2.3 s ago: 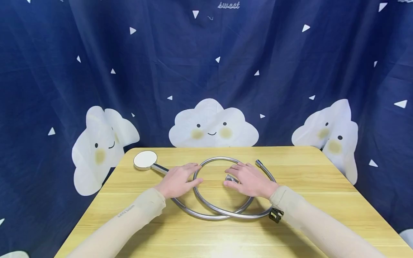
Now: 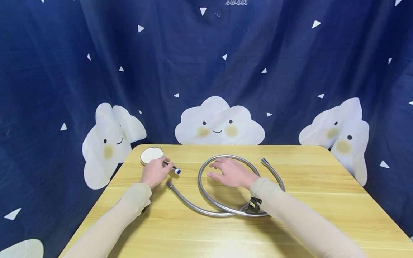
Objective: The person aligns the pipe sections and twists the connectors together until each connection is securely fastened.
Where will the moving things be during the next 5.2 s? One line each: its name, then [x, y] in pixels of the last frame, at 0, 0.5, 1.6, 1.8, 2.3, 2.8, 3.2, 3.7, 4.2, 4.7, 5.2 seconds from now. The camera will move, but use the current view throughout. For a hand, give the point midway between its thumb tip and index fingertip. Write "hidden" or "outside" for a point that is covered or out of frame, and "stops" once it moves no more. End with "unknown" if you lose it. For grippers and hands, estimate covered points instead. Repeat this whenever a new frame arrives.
right hand: [208, 171] [203, 171] [192, 175] [191, 177] [186, 179] [185, 180] [184, 182] [182, 185] [179, 189] [177, 190] [174, 191]

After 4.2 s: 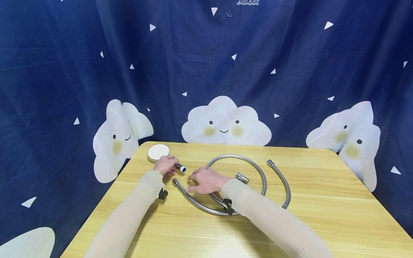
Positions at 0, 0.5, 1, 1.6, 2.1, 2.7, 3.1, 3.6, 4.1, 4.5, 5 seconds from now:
left hand: [175, 160] [173, 159] [173, 158] [173, 158] [174, 158] [173, 158] [173, 159] [173, 159] [171, 157] [171, 155] [169, 154]

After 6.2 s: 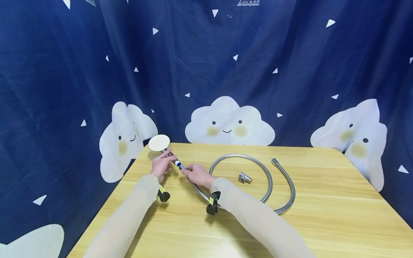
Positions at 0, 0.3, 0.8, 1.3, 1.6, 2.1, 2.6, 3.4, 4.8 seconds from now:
chrome shower head with white face: [162, 147] [161, 145] [162, 144] [162, 142] [160, 140] stops

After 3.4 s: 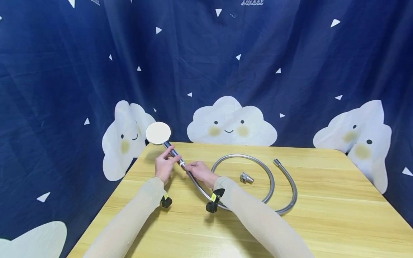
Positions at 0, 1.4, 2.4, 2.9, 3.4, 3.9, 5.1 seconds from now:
chrome shower head with white face: [163, 138] [163, 137] [163, 137] [162, 137] [162, 136] [163, 134] [163, 126]

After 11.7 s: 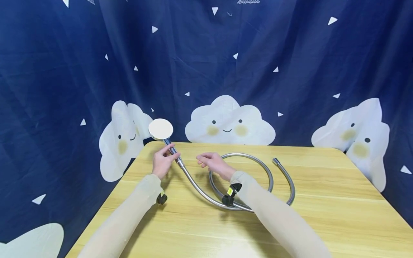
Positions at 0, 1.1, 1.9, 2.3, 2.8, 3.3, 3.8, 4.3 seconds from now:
chrome shower head with white face: [165, 135] [167, 145] [168, 150] [167, 151] [165, 153] stops
left hand: [175, 149] [176, 157] [177, 162] [176, 163] [175, 163] [175, 164] [178, 161] [188, 161]
right hand: [195, 158] [213, 158] [220, 157] [226, 156] [237, 156] [246, 157] [254, 158] [263, 157]

